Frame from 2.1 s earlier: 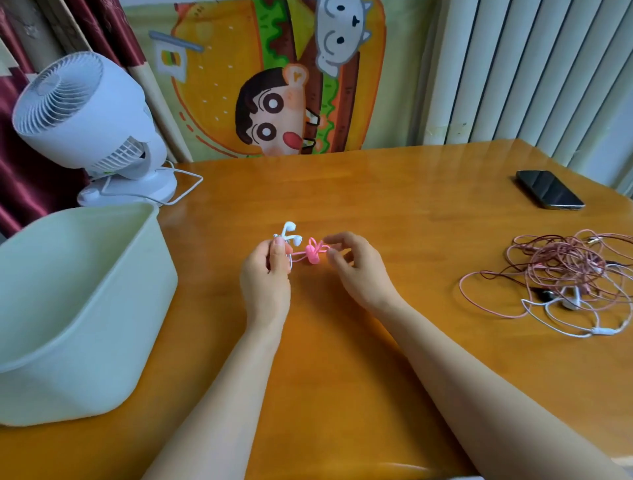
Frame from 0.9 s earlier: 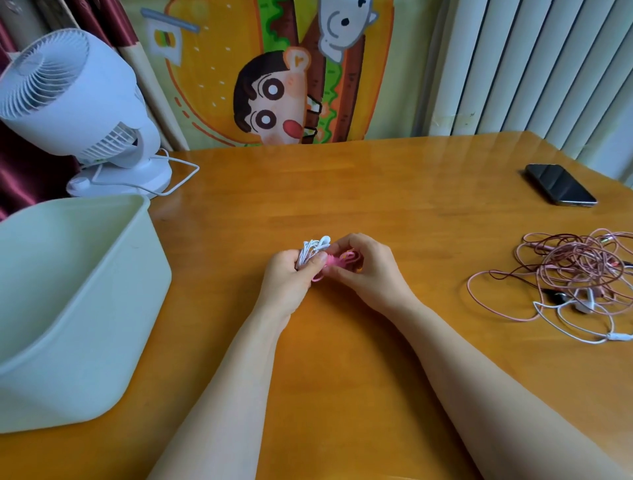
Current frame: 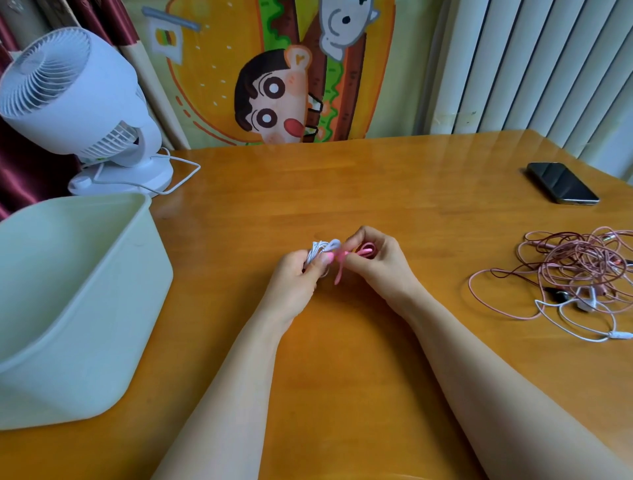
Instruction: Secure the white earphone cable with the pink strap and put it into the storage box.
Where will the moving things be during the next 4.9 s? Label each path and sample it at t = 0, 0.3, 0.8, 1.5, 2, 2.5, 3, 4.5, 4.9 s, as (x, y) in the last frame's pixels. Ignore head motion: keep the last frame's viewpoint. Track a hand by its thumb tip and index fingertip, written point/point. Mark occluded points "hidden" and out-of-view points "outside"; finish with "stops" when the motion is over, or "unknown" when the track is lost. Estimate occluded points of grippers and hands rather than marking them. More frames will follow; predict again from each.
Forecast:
white earphone cable: (319, 250) (314, 248) (314, 251) (314, 249) (313, 250) (320, 244) (334, 242) (340, 239) (338, 250)
pink strap: (330, 257) (325, 248) (328, 254) (329, 258) (374, 230) (326, 259) hidden (332, 237) (331, 236)
bunch of pink straps: (362, 251) (374, 242) stops
left hand: (328, 249)/(325, 272) (320, 244)/(317, 268) (319, 245)/(322, 262) (318, 242)/(325, 263) (298, 244)/(308, 263) (309, 242)/(319, 257) (322, 245)/(330, 262) (330, 245)/(340, 260) (323, 247)/(334, 247)
right hand: (343, 260)/(346, 258) (349, 254)/(341, 233) (334, 255)/(340, 257) (327, 257)/(334, 254) (369, 217)/(368, 227) (326, 263)/(335, 273) (338, 255)/(332, 267) (334, 240)/(335, 247) (337, 242)/(352, 269)

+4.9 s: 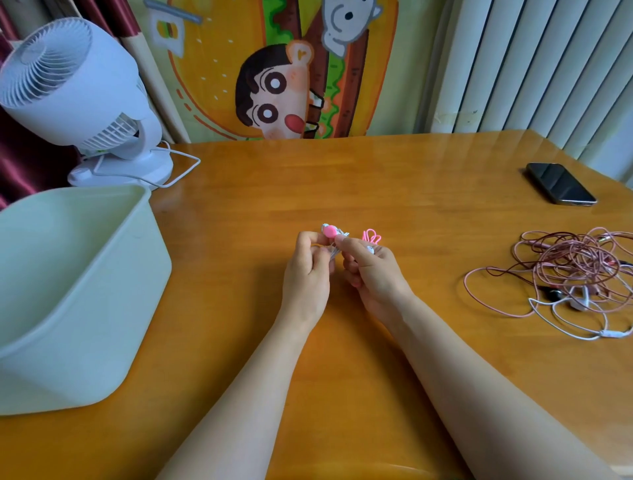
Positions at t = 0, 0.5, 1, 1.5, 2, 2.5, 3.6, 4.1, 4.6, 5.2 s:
white earphone cable: (336, 245) (324, 243) (305, 247) (339, 268) (343, 273) (331, 281) (339, 271) (337, 272) (342, 260) (331, 268)
pink strap: (329, 232) (306, 232) (293, 239) (338, 239) (343, 238) (321, 247) (328, 248) (332, 259) (333, 254) (326, 243)
left hand: (321, 242)/(332, 243) (306, 230)/(311, 235) (287, 229)/(286, 237) (329, 234)/(329, 243) (334, 235)/(335, 246) (318, 235)/(319, 241) (326, 236)/(323, 249) (327, 250)/(318, 263) (333, 249)/(326, 261) (322, 238)/(323, 243)
right hand: (335, 238)/(349, 264) (328, 251)/(325, 256) (315, 259)/(332, 256) (351, 235)/(340, 228) (342, 234)/(333, 231) (325, 268)/(323, 271) (328, 252)/(344, 249) (331, 256)/(340, 253) (330, 271)/(340, 249) (331, 250)/(328, 239)

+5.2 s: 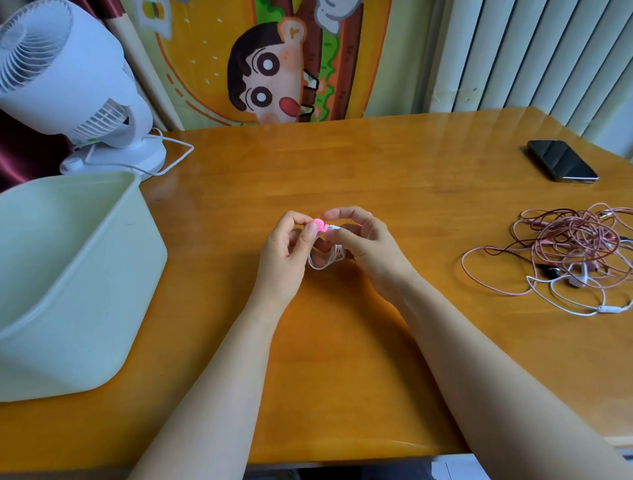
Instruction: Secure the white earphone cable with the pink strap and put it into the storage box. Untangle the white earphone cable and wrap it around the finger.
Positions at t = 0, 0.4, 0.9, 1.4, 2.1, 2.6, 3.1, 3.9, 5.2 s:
white earphone cable: (326, 251) (328, 254) (312, 272) (133, 210) hidden hidden hidden hidden hidden
pink strap: (319, 226) (316, 229) (285, 254) outside outside hidden hidden hidden hidden
bunch of pink straps: (368, 221) (368, 221) (368, 221) (368, 221) (368, 221) (368, 225) (355, 230) stops
white earphone cable: (577, 294) (577, 294) (577, 294) (577, 294) (577, 294) (577, 294) (577, 294) (510, 256) (478, 282)
left hand: (316, 221)/(318, 227) (313, 224)/(314, 230) (290, 250)/(297, 254) (90, 173)/(96, 183) (165, 211)/(179, 209) (404, 247)/(379, 223) (451, 260)/(458, 262) (507, 227)/(531, 292) (480, 275)/(484, 302)
right hand: (325, 233)/(323, 222) (323, 232)/(321, 234) (300, 249)/(297, 257) (183, 159)/(135, 191) (242, 251)/(230, 262) (416, 272)/(413, 258) (494, 244)/(490, 226) (515, 281)/(511, 273) (503, 308)/(498, 278)

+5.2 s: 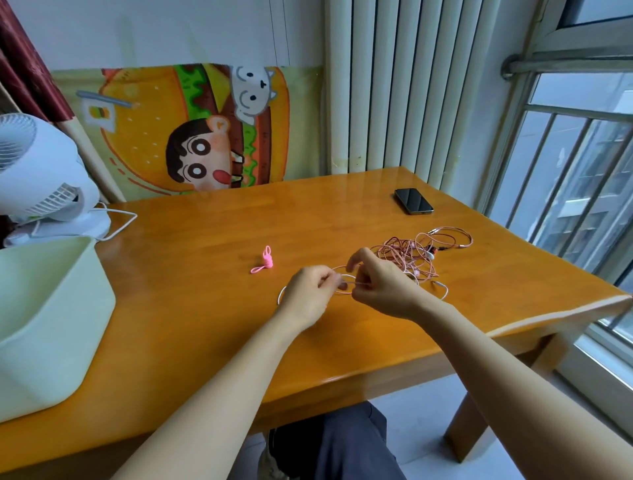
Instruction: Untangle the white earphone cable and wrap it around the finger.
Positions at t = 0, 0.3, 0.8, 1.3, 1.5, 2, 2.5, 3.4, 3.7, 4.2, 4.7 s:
white earphone cable: (341, 277) (308, 259) (272, 297) (267, 291) (263, 297) (267, 300) (320, 263) (260, 301) (258, 307) (289, 334) (322, 270)
tangle of pink and red cables: (405, 255) (393, 268) (407, 282) (376, 274) (372, 282) (365, 279) (360, 281) (350, 299) (348, 314) (340, 293) (342, 296)
left hand: (336, 270)/(342, 287) (256, 252)/(273, 261) (331, 287)/(338, 278) (343, 261)/(337, 270) (328, 266)/(329, 274) (333, 249)/(340, 262) (308, 237)/(316, 255) (322, 266)/(332, 257) (327, 271)/(331, 277) (324, 270)/(324, 278) (311, 253)/(316, 259)
right hand: (353, 289)/(349, 272) (367, 264)/(366, 270) (334, 281)/(341, 292) (406, 265)/(392, 235) (362, 304)/(354, 268) (359, 278)/(358, 273) (343, 277)/(345, 273) (327, 267)/(332, 271) (334, 309)/(341, 281) (349, 283)/(343, 277) (341, 289)/(359, 305)

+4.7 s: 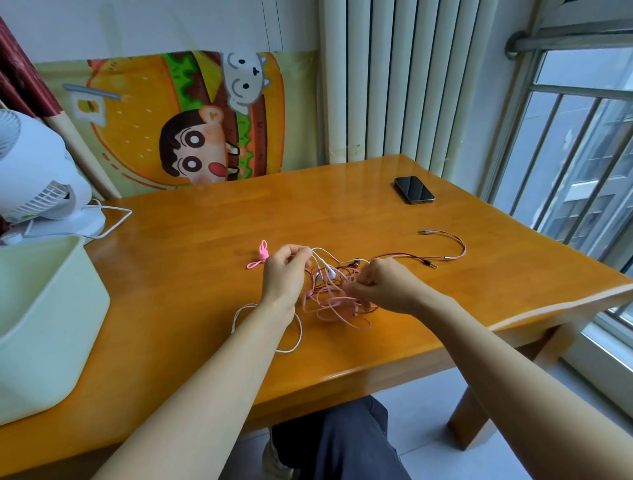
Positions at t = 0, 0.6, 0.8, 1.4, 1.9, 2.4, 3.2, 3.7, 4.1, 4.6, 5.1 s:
white earphone cable: (318, 265) (272, 301) (272, 302) (295, 333) (285, 314) (296, 327) (284, 323) (269, 308) (262, 304) (284, 327) (283, 327)
tangle of pink and red cables: (338, 292) (339, 294) (342, 296) (354, 295) (376, 270) (376, 270) (376, 242) (391, 254) stops
left hand: (306, 248)/(312, 254) (321, 247)/(329, 251) (326, 249)/(333, 253) (304, 242)/(313, 245) (261, 275)/(257, 277) (300, 268)/(310, 261) (270, 227)/(280, 229) (221, 248)/(236, 250) (230, 248)/(226, 243) (312, 259)/(306, 255) (300, 252)/(306, 274)
right hand: (338, 284)/(357, 300) (341, 268)/(351, 262) (340, 274)/(349, 269) (364, 281)/(361, 270) (393, 235)/(385, 214) (329, 302)/(330, 289) (386, 235)/(375, 218) (304, 260)/(305, 276) (300, 239)/(291, 260) (310, 236)/(297, 247) (316, 241)/(299, 225)

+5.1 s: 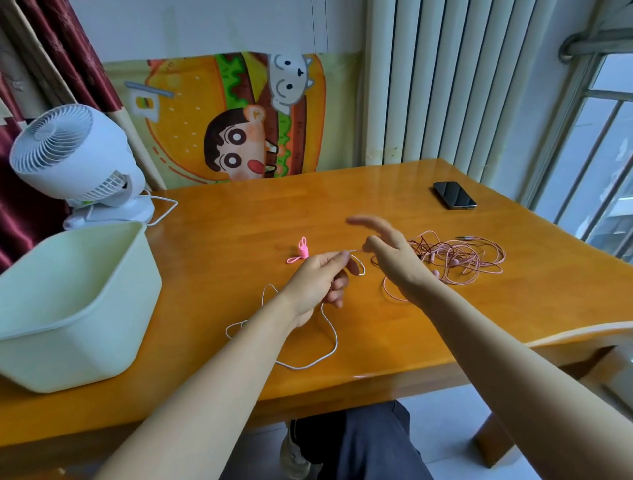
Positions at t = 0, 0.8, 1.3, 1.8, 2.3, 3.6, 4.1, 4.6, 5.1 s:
white earphone cable: (328, 322) (314, 312) (308, 297) (330, 265) (322, 271) (321, 281) (316, 247) (334, 270) (327, 265)
left hand: (348, 250)/(354, 272) (313, 258)/(326, 272) (302, 237)/(320, 234) (307, 231)/(321, 234) (314, 251)/(328, 274) (314, 241)/(327, 258) (303, 213)/(316, 225) (332, 259)/(336, 281) (313, 238)/(327, 250)
right hand: (364, 240)/(347, 223) (336, 255)/(333, 271) (322, 286)/(322, 304) (329, 257)/(330, 277) (358, 222)/(358, 242) (330, 275)/(336, 297) (339, 256)/(338, 276) (351, 257)/(351, 275) (337, 257)/(323, 272)

